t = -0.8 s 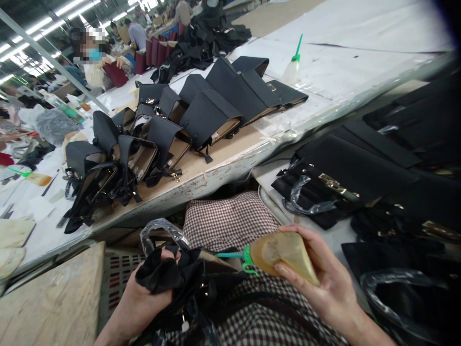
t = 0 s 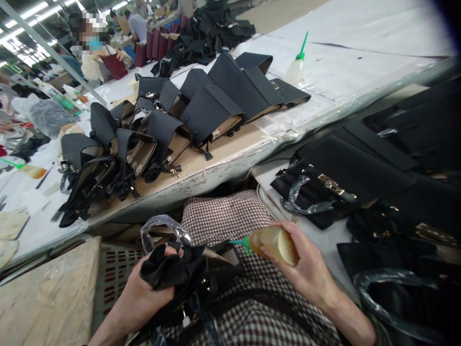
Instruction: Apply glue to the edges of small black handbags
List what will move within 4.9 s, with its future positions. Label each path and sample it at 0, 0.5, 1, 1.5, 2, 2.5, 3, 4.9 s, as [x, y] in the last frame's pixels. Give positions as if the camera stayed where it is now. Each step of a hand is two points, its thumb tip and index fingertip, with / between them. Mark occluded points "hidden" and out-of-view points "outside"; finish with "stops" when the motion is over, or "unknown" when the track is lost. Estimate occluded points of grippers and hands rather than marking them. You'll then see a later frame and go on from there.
glue squeeze bottle with green nozzle: [272, 245] [269, 243] [271, 239] [277, 227] [251, 208] [250, 210] [257, 207] [253, 214]
small black handbag with plastic-wrapped handles: [191, 277] [191, 277] [188, 266] [185, 256] [184, 249] [185, 247] [185, 244] [182, 249]
right hand: [265, 248]/[271, 226] [260, 244]/[268, 225] [263, 237]/[270, 222] [273, 224]/[279, 213] [244, 208]/[252, 196] [243, 209]/[248, 198] [250, 204]/[257, 195] [248, 209]/[254, 202]

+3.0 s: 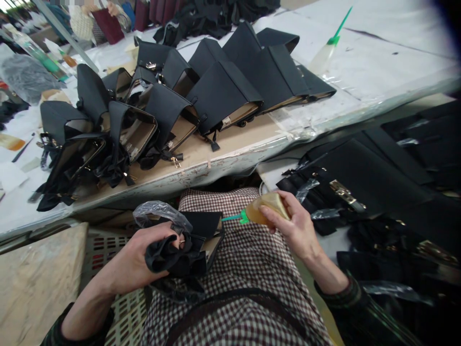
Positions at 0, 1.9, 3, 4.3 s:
glue squeeze bottle with green nozzle: [267, 210] [262, 217] [256, 223] [266, 239]
small black handbag with plastic-wrapped handles: [186, 248] [181, 252] [183, 258] [187, 256]
left hand: [178, 254]/[170, 257] [173, 271]/[176, 279] [172, 277]/[182, 283] [177, 272]/[175, 280]
right hand: [260, 207]/[267, 196] [257, 212]/[263, 203] [248, 218]/[255, 211] [260, 230]/[260, 228]

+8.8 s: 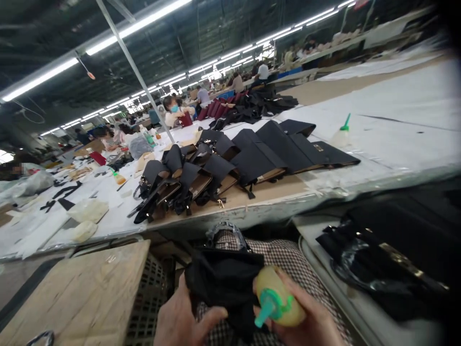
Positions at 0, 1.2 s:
glue squeeze bottle with green nozzle: [278, 296] [288, 275]
small black handbag with plastic-wrapped handles: [226, 284] [221, 264]
left hand: [219, 303]/[197, 276] [207, 267]/[220, 263]
right hand: [280, 273]/[268, 269] [289, 256]/[266, 261]

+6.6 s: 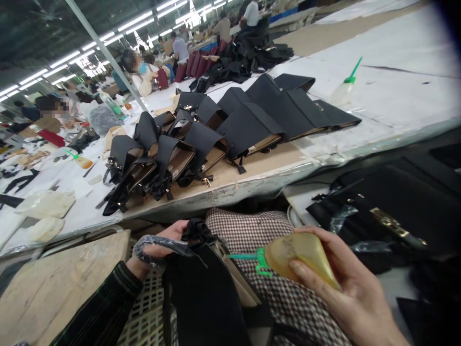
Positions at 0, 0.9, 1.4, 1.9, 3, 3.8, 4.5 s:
glue squeeze bottle with green nozzle: [290, 273] [306, 259] [328, 283] [344, 306] [315, 289] [307, 282] [308, 300]
small black handbag with plastic-wrapped handles: [207, 298] [221, 301] [229, 303] [233, 306] [214, 294] [216, 312] [219, 325]

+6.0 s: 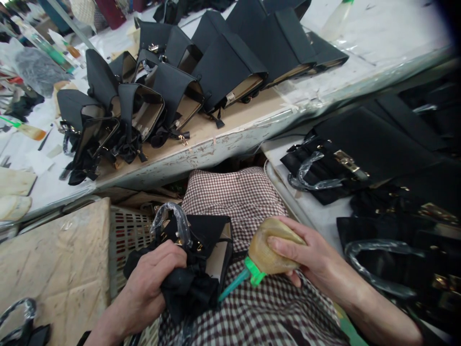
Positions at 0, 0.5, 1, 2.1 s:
glue squeeze bottle with green nozzle: [274, 248] [279, 240] [271, 232] [270, 222]
right hand: [268, 238]/[262, 237] [272, 231]/[267, 225] [264, 225]/[266, 219] [263, 217]/[269, 209]

